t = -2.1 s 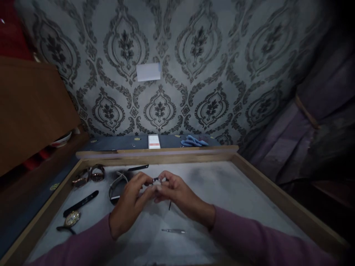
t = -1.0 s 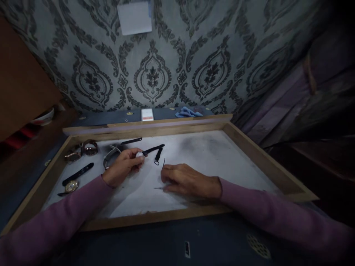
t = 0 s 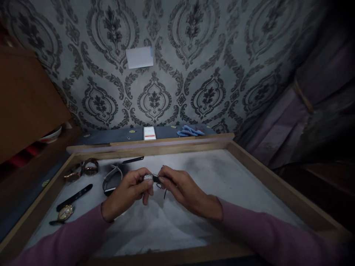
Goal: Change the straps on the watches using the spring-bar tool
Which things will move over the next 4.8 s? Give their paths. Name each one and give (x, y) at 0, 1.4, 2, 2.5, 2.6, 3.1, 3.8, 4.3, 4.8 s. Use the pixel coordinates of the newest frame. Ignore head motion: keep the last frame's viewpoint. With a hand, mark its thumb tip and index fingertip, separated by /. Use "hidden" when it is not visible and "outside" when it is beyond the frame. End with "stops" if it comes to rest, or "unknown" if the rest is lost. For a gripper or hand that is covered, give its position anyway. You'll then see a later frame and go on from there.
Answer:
small silver watch with black strap: (150, 178) (152, 168) (154, 169) (153, 171) (152, 171) (153, 173) stops
silver spring-bar tool: hidden (161, 166) (165, 169) (164, 172) (163, 172) (165, 173) (165, 176) stops
left hand: (159, 179)/(154, 186) (159, 169)/(154, 174) (160, 170)/(154, 177) (159, 170)/(153, 177) (160, 171)/(153, 178) (160, 173)/(155, 180) stops
right hand: (160, 178)/(162, 186) (162, 167)/(160, 174) (165, 169)/(162, 179) (164, 173)/(161, 179) (164, 174)/(161, 180) (164, 176)/(157, 181) (164, 177)/(161, 186) (165, 179)/(162, 188) (168, 179)/(161, 184)

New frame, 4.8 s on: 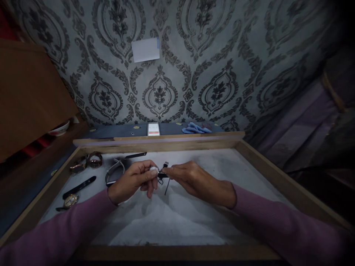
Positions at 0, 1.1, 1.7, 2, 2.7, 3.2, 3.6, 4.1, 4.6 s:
small silver watch with black strap: (155, 171) (156, 150) (153, 150) stops
silver spring-bar tool: (164, 172) hidden (165, 154) stops
left hand: (161, 171)/(156, 177) (163, 148)/(159, 155) (161, 147)/(157, 155) (161, 148)/(157, 156) (161, 147)/(156, 154) (160, 150)/(158, 157) (160, 149)/(157, 156) (160, 150)/(155, 159) (160, 149)/(155, 160)

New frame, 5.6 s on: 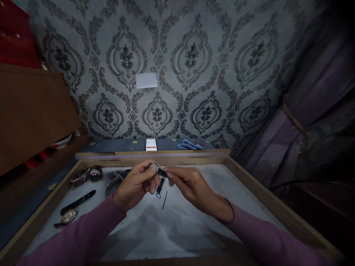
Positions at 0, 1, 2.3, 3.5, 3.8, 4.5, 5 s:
right hand: (168, 174)/(161, 180) (168, 175)/(160, 179) (167, 174)/(159, 183) (169, 176)/(157, 171) stops

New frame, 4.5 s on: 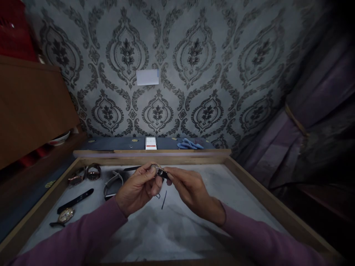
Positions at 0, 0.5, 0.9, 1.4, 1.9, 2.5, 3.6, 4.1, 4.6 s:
left hand: (160, 168)/(157, 172) (160, 169)/(155, 172) (160, 169)/(156, 171) (160, 166)/(158, 174) (161, 166)/(157, 173) (161, 165)/(158, 175) (162, 168)/(159, 173) (162, 167)/(158, 174) (161, 170)/(162, 162)
right hand: (170, 176)/(157, 170) (170, 176)/(157, 171) (170, 176)/(157, 170) (171, 176)/(158, 171) (171, 176)/(157, 170) (168, 173)/(161, 176) (166, 175)/(157, 179) (166, 175)/(156, 178) (167, 171)/(162, 179)

